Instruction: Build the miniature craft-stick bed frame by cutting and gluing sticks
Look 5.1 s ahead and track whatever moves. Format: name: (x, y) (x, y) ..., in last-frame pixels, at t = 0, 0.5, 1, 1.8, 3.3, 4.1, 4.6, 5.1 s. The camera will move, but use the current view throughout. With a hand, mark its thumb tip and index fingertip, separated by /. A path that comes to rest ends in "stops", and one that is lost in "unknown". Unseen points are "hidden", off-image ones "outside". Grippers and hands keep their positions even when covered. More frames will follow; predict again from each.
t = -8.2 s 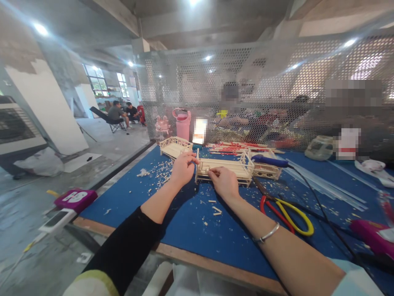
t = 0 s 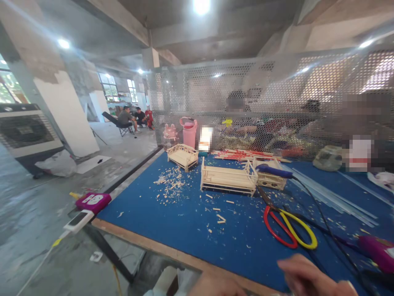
long thin wooden stick: hidden hidden (195, 208) (193, 193) stops
long thin wooden stick: hidden hidden (193, 208) (178, 187) (219, 215) (230, 225) (243, 239) (270, 223)

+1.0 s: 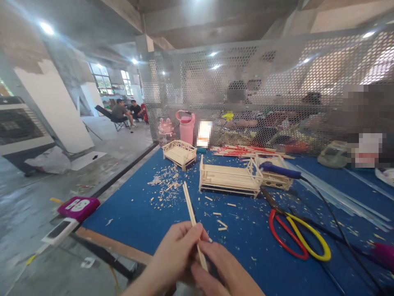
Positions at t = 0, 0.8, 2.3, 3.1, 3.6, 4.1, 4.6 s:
dark blue scissors: (337, 238) (337, 238) (337, 238) (337, 238) (337, 238) (337, 238) (362, 198)
long thin wooden stick: (193, 216) (191, 197) stops
long thin wooden stick: (190, 216) (174, 191) (221, 225) (234, 239) (249, 255) (277, 231) (266, 217)
left hand: (206, 221)/(205, 241) (182, 182)/(177, 190) (222, 228)/(227, 226) (238, 242)/(243, 244) (251, 259)/(254, 270) (278, 231)/(272, 232) (278, 213)/(285, 209)
right hand: (203, 283)/(189, 261) (268, 268)/(261, 265) (323, 259)/(332, 279) (361, 253)/(343, 239) (346, 214)/(327, 213) (360, 224)/(337, 220) outside

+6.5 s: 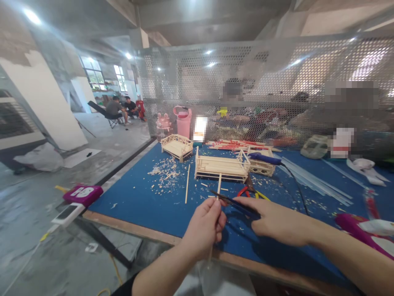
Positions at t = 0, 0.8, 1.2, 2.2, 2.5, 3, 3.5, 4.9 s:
dark blue scissors: (237, 205) (259, 199) (253, 197) (231, 200) (236, 198) (239, 206) hidden (281, 193)
long thin wooden stick: (217, 206) (218, 196) (212, 197) (205, 211) (193, 198) (177, 181) (177, 181) hidden
short cut wooden stick piece: hidden hidden hidden hidden (224, 179) (233, 184) (241, 190) (207, 167)
left hand: (224, 198)/(227, 207) (217, 178)/(219, 181) (216, 178)/(220, 181) (214, 192)/(219, 200) (189, 181)/(191, 185) (208, 166)/(210, 173) (231, 189)/(234, 185) (201, 151)/(206, 148)
right hand: (259, 228)/(226, 206) (269, 216)/(249, 193) (263, 214)/(244, 194) (244, 205)/(238, 196) (254, 218)/(244, 211) (254, 223)/(241, 205) (257, 178)/(253, 174) (209, 167)/(207, 169)

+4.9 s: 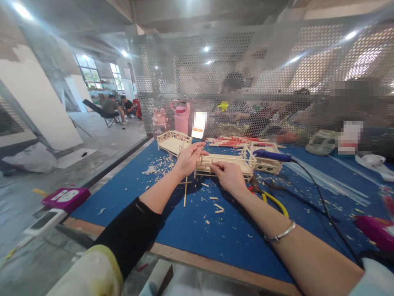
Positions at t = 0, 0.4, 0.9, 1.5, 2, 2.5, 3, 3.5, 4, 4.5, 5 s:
left hand: (201, 148)/(206, 145) (201, 148)/(204, 141) (201, 148)/(205, 141) (198, 148)/(203, 141) (195, 149)/(200, 152) (196, 152)/(198, 149) (197, 154)/(200, 152) (196, 153)/(200, 153) (201, 173)/(206, 148) (209, 177)/(207, 147) (210, 172)/(206, 146)
right hand: (210, 165)/(207, 168) (210, 165)/(208, 167) (211, 165)/(208, 168) (210, 166)/(207, 169) (210, 165)/(209, 170) (210, 164)/(210, 170) (210, 167)/(209, 171) (221, 150)/(222, 153) (211, 166)/(216, 165) (215, 161)/(209, 153) (216, 162)/(207, 151)

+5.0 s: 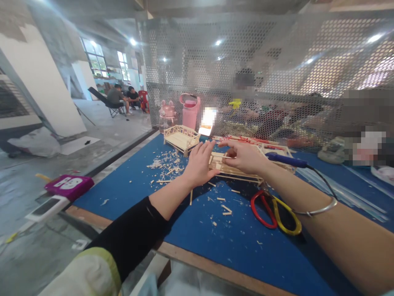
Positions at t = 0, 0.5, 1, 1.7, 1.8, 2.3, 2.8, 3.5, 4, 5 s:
red and yellow handled scissors: (272, 206) (272, 206) (272, 206) (272, 206) (272, 206) (272, 206) (275, 205) (306, 218) (314, 222) (314, 222)
left hand: (218, 171)/(216, 143) (218, 169)/(215, 143) (216, 173)/(215, 141) (203, 148)/(213, 141) (198, 150)/(209, 145) (191, 150)/(197, 142) (198, 195)/(195, 193) (211, 195)/(209, 203) (211, 135)/(210, 139) (219, 149)/(223, 147)
right hand: (226, 161)/(217, 149) (224, 160)/(216, 146) (225, 161)/(216, 145) (225, 162)/(216, 142) (225, 163)/(216, 147) (235, 157)/(230, 144) (275, 215)/(268, 209) (301, 226)/(295, 220) (234, 154)/(230, 162) (216, 169)/(216, 172)

